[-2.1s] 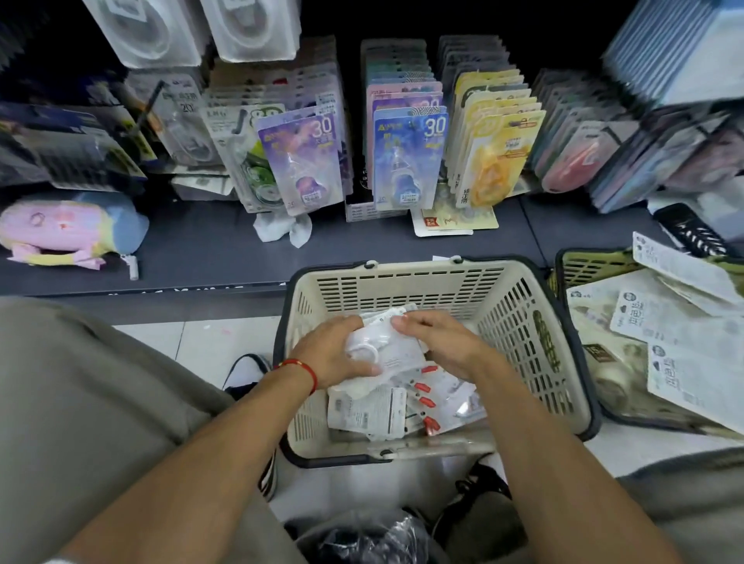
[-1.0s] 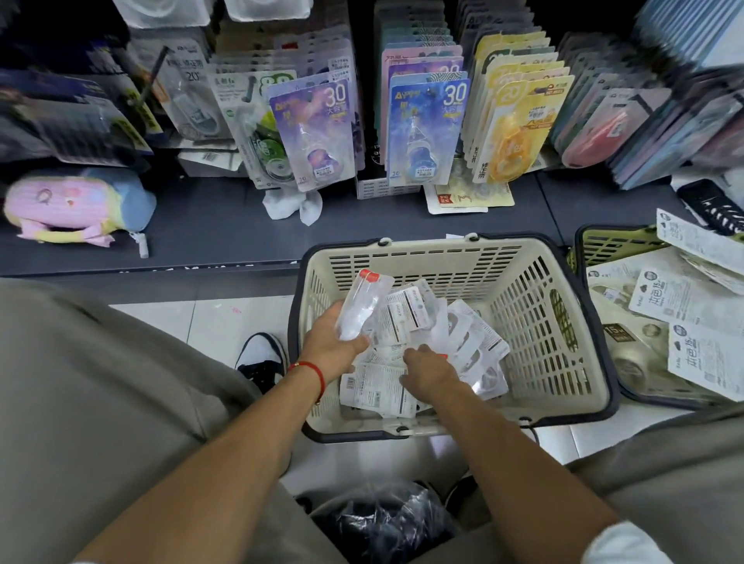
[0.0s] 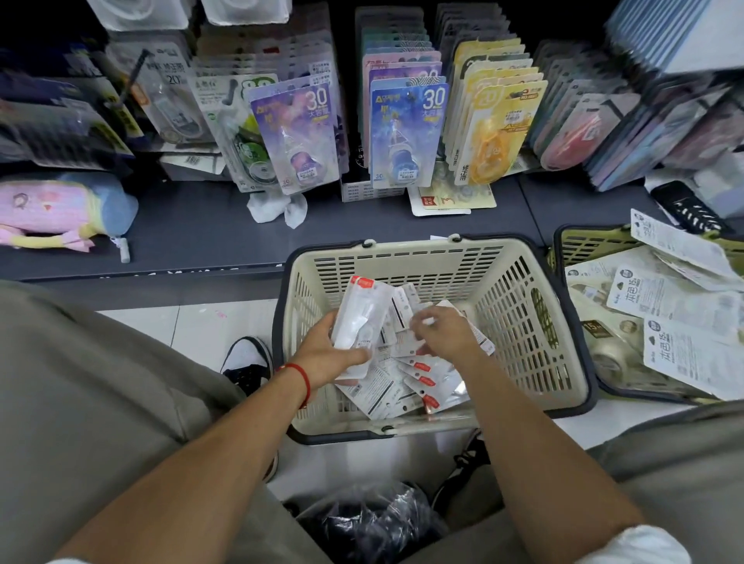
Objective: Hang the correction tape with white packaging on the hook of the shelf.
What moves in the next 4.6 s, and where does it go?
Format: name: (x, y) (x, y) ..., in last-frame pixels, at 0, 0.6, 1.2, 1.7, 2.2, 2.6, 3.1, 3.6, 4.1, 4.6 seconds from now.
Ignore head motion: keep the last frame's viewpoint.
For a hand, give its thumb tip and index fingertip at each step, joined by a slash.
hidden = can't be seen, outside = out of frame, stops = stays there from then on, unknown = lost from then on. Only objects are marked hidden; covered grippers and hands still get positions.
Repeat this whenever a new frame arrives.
white correction tape pack: (352, 323) (338, 292) (317, 243) (195, 44) outside outside outside outside outside outside
white correction tape pack: (364, 326) (351, 290) (293, 227) outside outside outside hidden outside outside outside
white correction tape pack: (439, 331) (422, 292) (313, 220) hidden outside outside hidden hidden hidden hidden
left hand: (372, 356)/(358, 313) (374, 324)/(349, 291) (337, 244)/(346, 229) (282, 51)/outside outside outside outside outside outside outside
right hand: (411, 323)/(414, 323) (430, 258)/(431, 270) (365, 198)/(369, 185) outside outside outside outside outside outside outside

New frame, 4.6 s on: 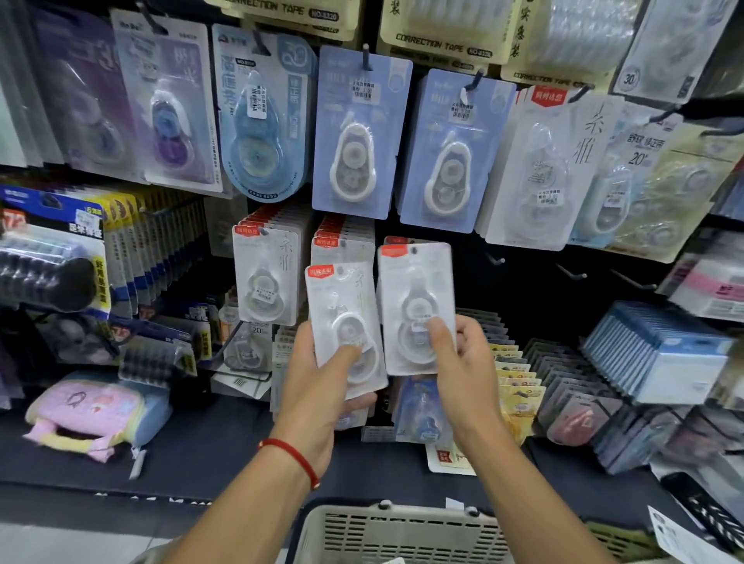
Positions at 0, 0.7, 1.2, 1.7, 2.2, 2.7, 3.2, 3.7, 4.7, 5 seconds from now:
white correction tape pack: (346, 329) (332, 313) (397, 312) (417, 307) (401, 335) stops
white correction tape pack: (416, 308) (412, 310) (405, 251) (405, 251) hidden hidden hidden hidden hidden hidden
left hand: (358, 339)/(348, 314) (332, 337)/(326, 313) (381, 350)/(368, 309) (397, 371)/(383, 319) (384, 529)/(390, 506) outside outside outside outside outside
right hand: (433, 318)/(430, 323) (435, 312)/(433, 311) (402, 328)/(404, 320) (426, 312)/(424, 310) (433, 525)/(430, 532) outside outside outside outside outside

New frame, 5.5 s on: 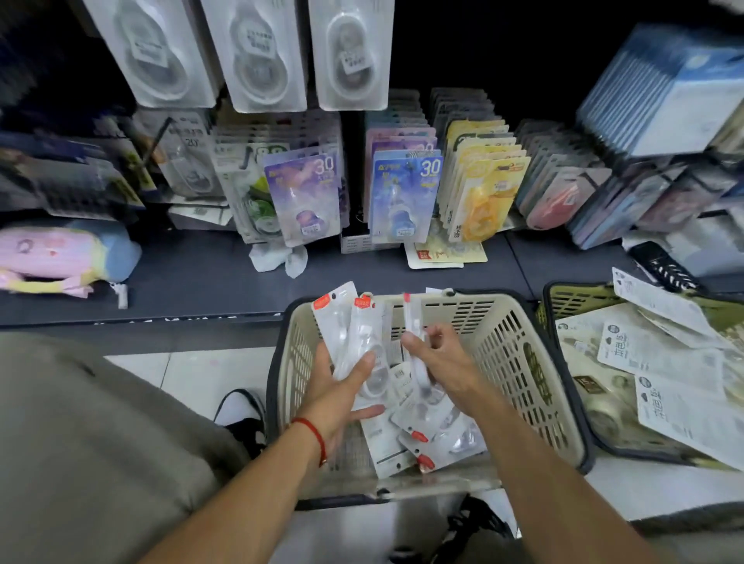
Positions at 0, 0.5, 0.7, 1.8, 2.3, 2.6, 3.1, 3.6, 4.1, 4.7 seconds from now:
white correction tape pack: (335, 322) (252, 177) (179, 42) outside outside outside outside (215, 38) (226, 19) outside
white correction tape pack: (358, 343) (304, 218) (257, 106) (269, 35) (223, 40) (220, 44) (291, 58) (362, 30) (352, 17) (352, 17)
white correction tape pack: (370, 351) (307, 212) (264, 86) outside outside outside outside outside hidden hidden
white correction tape pack: (416, 345) (374, 219) (395, 102) outside outside outside hidden hidden hidden hidden
left hand: (377, 352)/(355, 329) (351, 251)/(311, 207) (300, 133)/(243, 82) (324, 62)/(288, 23) (221, 42)/(187, 12) (216, 40)/(183, 9) (277, 45)/(254, 37) (261, 88)/(240, 51) (265, 89)/(231, 54) (334, 92)/(308, 21)
right hand: (400, 333)/(416, 335) (378, 229)/(392, 210) (394, 95)/(413, 79) (333, 44)/(322, 52) (380, 10)/(388, 22) (377, 8)/(387, 23) (304, 71)/(302, 81) (367, 19)/(373, 16) (375, 58)/(401, 49) (381, 37)/(368, 43)

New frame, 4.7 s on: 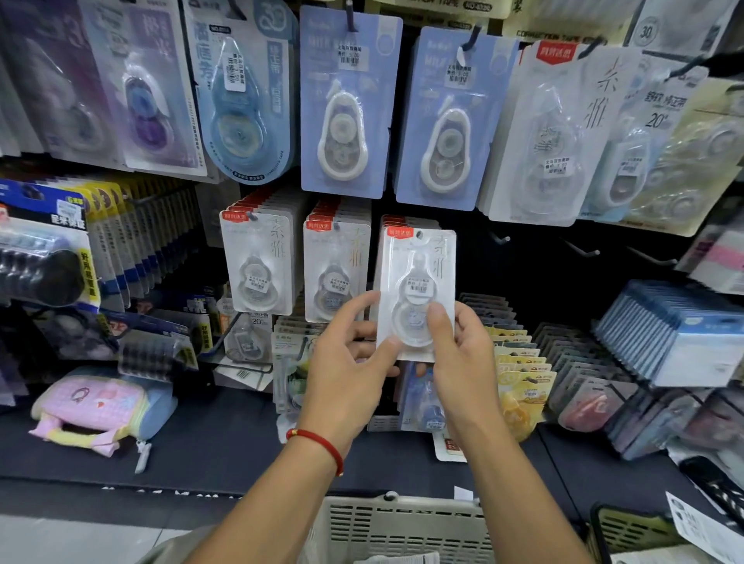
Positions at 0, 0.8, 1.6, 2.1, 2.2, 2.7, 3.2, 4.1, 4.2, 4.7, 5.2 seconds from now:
white correction tape pack: (416, 294) (416, 279) (407, 241) (397, 237) stops
left hand: (394, 338)/(381, 292) (324, 333)/(344, 268) (323, 339)/(343, 269) (403, 447)/(420, 421) (420, 525)/(434, 500) outside outside outside outside outside outside
right hand: (433, 304)/(422, 302) (392, 324)/(389, 286) (398, 289)/(380, 245) (479, 524)/(469, 521) outside outside outside outside outside outside outside

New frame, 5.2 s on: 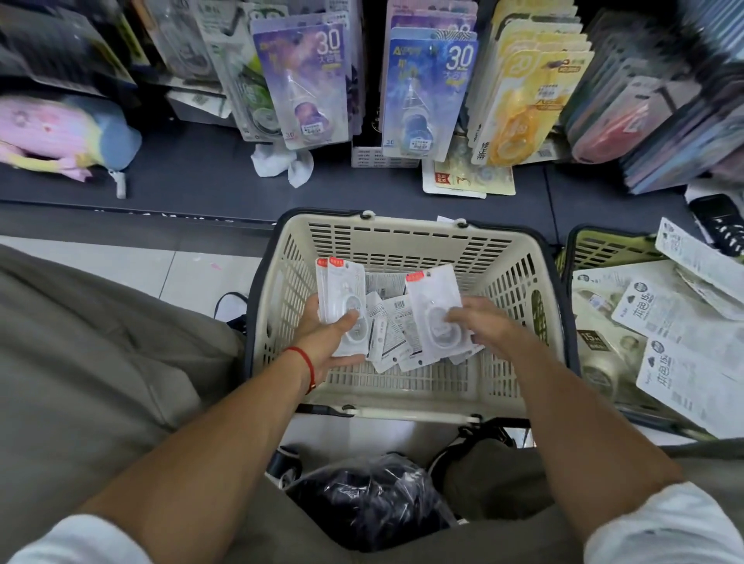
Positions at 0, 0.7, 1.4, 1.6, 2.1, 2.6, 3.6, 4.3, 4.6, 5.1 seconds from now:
white correction tape pack: (324, 302) (282, 276) (326, 246) (333, 234) (287, 75) outside outside outside outside outside
white correction tape pack: (346, 308) (300, 282) (344, 251) (354, 240) (305, 80) outside outside outside outside outside
white correction tape pack: (438, 312) (322, 285) (364, 257) (377, 248) (335, 71) outside outside outside outside outside
white correction tape pack: hidden (356, 330) (425, 270) (439, 256) (424, 68) outside outside outside hidden hidden
left hand: (358, 314)/(342, 292) (334, 308)/(293, 268) (374, 295)/(342, 246) (400, 284)/(362, 232) (374, 124)/(358, 72) outside outside outside outside outside
right hand: (440, 322)/(438, 315) (368, 331)/(377, 313) (438, 267)/(435, 277) (463, 200)/(461, 222) outside/(490, 48) outside outside outside outside outside

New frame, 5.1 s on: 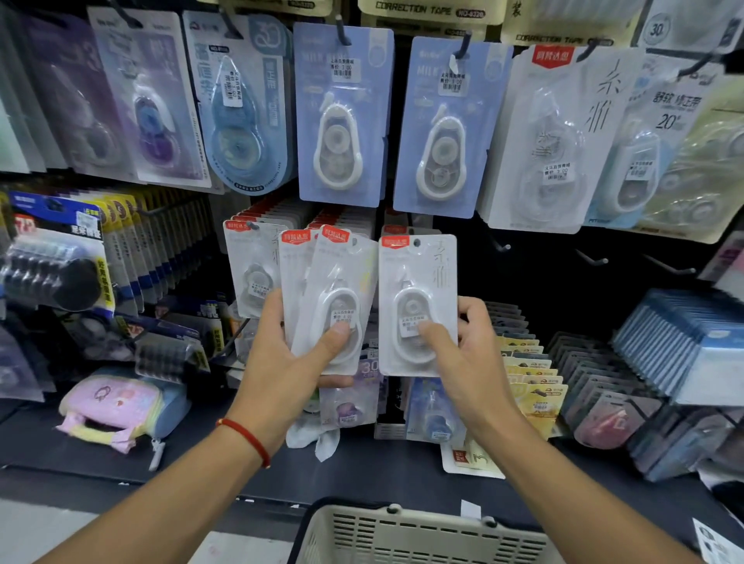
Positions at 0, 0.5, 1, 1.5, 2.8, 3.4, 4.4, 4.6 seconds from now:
white correction tape pack: (293, 279) (282, 273) (316, 287) (336, 306) (406, 304) (411, 285) (405, 262) (404, 263)
white correction tape pack: (336, 300) (329, 296) (368, 315) (420, 300) (412, 233) hidden hidden hidden
white correction tape pack: (417, 305) (414, 301) (418, 257) (418, 257) hidden hidden hidden hidden
left hand: (345, 325)/(318, 283) (333, 317)/(310, 288) (365, 337)/(344, 305) (338, 328)/(335, 301) (362, 365)/(358, 313) (348, 358)/(361, 311) (335, 370)/(351, 319) (348, 436)/(371, 410)
right hand: (417, 320)/(432, 305) (418, 310)/(433, 297) (373, 340)/(372, 330) (427, 312)/(431, 299) (419, 317)/(428, 306) (424, 334)/(450, 307) (415, 333)/(403, 298) (447, 403)/(438, 387)

